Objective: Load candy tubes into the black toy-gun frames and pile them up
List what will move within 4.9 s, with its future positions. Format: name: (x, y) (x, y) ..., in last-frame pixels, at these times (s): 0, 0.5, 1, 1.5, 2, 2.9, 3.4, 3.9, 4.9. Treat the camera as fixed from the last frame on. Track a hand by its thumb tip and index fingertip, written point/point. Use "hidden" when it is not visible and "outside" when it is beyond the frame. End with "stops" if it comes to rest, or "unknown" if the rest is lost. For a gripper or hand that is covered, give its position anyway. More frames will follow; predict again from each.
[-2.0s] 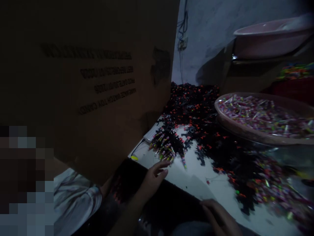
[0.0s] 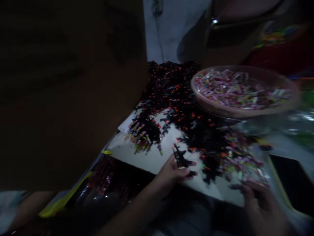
black toy gun frame: (182, 159) (183, 159) (183, 162) (185, 165) (160, 127) hidden hidden hidden hidden
candy tube: (251, 184) (205, 179) (206, 181) (203, 182) hidden hidden hidden hidden hidden
left hand: (194, 171)/(187, 156) (200, 173)/(189, 162) (200, 177)/(190, 165) (200, 175)/(196, 170) (167, 132)/(163, 128) (176, 123)/(175, 120) unknown
right hand: (243, 188)/(243, 186) (208, 184)/(206, 177) (210, 188)/(208, 184) (202, 183)/(201, 185) (211, 179)/(216, 168) (233, 185)/(229, 181) (213, 175)/(218, 167) (232, 183)/(227, 174) unknown

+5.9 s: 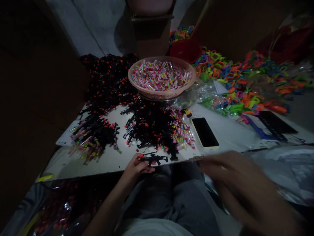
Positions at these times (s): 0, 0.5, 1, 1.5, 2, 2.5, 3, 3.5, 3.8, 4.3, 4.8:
black toy gun frame: (154, 159) (148, 162) (155, 156) (147, 161) (145, 161) (142, 161) hidden hidden hidden hidden hidden
candy tube: hidden (184, 144) (170, 163) (165, 164) (165, 166) (158, 168) hidden hidden hidden hidden hidden
black toy gun frame: hidden hidden hidden hidden hidden hidden hidden hidden hidden (139, 143) (146, 150)
left hand: (149, 161)/(144, 160) (146, 162)/(145, 155) (155, 165)/(153, 156) (157, 165)/(150, 160) (157, 164)/(150, 159) (155, 163)/(150, 160) (122, 141)/(119, 140) (137, 161)/(137, 157) (140, 150)/(139, 145) (142, 145)/(140, 143) (152, 161)/(151, 158)
right hand: (206, 174)/(195, 167) (183, 148)/(180, 145) (164, 164)/(163, 167) (165, 167)/(163, 163) (166, 168)/(163, 165) (157, 173)/(159, 170) (163, 207)/(166, 196) unknown

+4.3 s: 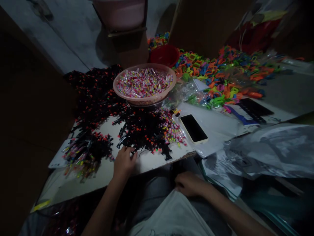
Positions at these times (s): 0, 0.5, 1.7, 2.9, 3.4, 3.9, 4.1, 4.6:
black toy gun frame: (133, 151) (139, 156) (138, 166) (133, 173) (129, 166) hidden hidden hidden
candy tube: hidden hidden (157, 168) (154, 175) (150, 170) hidden hidden hidden
black toy gun frame: hidden hidden hidden hidden hidden hidden (124, 147) (144, 164)
candy tube: hidden hidden hidden hidden hidden hidden (177, 147) (159, 159)
left hand: (137, 152)/(135, 150) (146, 165)/(145, 163) (152, 171)/(150, 168) (150, 175)/(147, 172) (140, 163)/(144, 164) unknown
right hand: (178, 186)/(179, 187) (170, 143)/(165, 141) (158, 170)/(157, 167) (155, 180)/(154, 179) (151, 170)/(154, 165) (176, 148)/(178, 149) (175, 149)/(175, 146) (156, 163)/(155, 154)

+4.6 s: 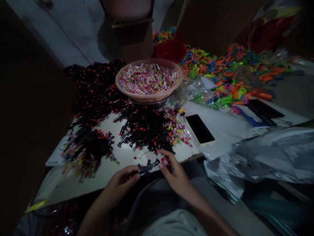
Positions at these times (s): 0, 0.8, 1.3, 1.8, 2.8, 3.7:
black toy gun frame: (148, 167) (140, 170) (141, 165) hidden hidden hidden
candy tube: (164, 161) (160, 170) (158, 170) hidden hidden hidden
black toy gun frame: hidden hidden hidden hidden (137, 160) (134, 169)
candy tube: hidden hidden hidden hidden (166, 159) (153, 172)
left hand: (140, 173)/(140, 169) (157, 173)/(153, 169) (152, 165)/(153, 161) (89, 140)/(82, 136) (147, 164)/(141, 158) (148, 170)/(142, 165)
right hand: (161, 166)/(160, 156) (163, 172)/(161, 172) (158, 172)/(159, 173) (183, 147)/(183, 143) (169, 161)/(166, 155) (154, 177)/(153, 175)

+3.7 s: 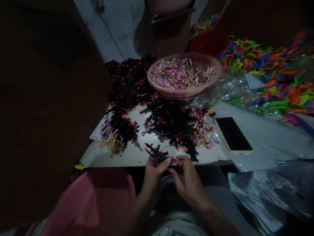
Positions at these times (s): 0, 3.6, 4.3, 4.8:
left hand: (171, 159)/(164, 153) (144, 127)/(141, 117) (125, 121)/(122, 116) unknown

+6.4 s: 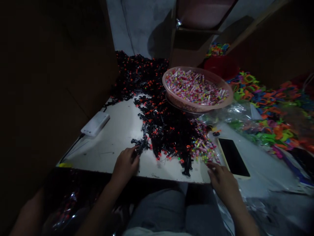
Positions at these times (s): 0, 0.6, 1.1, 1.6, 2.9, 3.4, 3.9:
black toy gun frame: (139, 149) (149, 161) (161, 171) (154, 169) (113, 138) (116, 137) (113, 139)
candy tube: hidden (176, 175) (167, 176) (167, 181) (95, 150) stops
left hand: (138, 156)/(138, 147) (141, 166)/(140, 165) (166, 190)/(164, 184) (167, 184)/(163, 177) (129, 155)/(123, 143) (120, 148)/(116, 137) (149, 152)/(150, 143)
right hand: (210, 170)/(208, 165) (184, 178)/(181, 169) (173, 181)/(166, 168) (174, 188)/(175, 187) (207, 171)/(205, 165) unknown

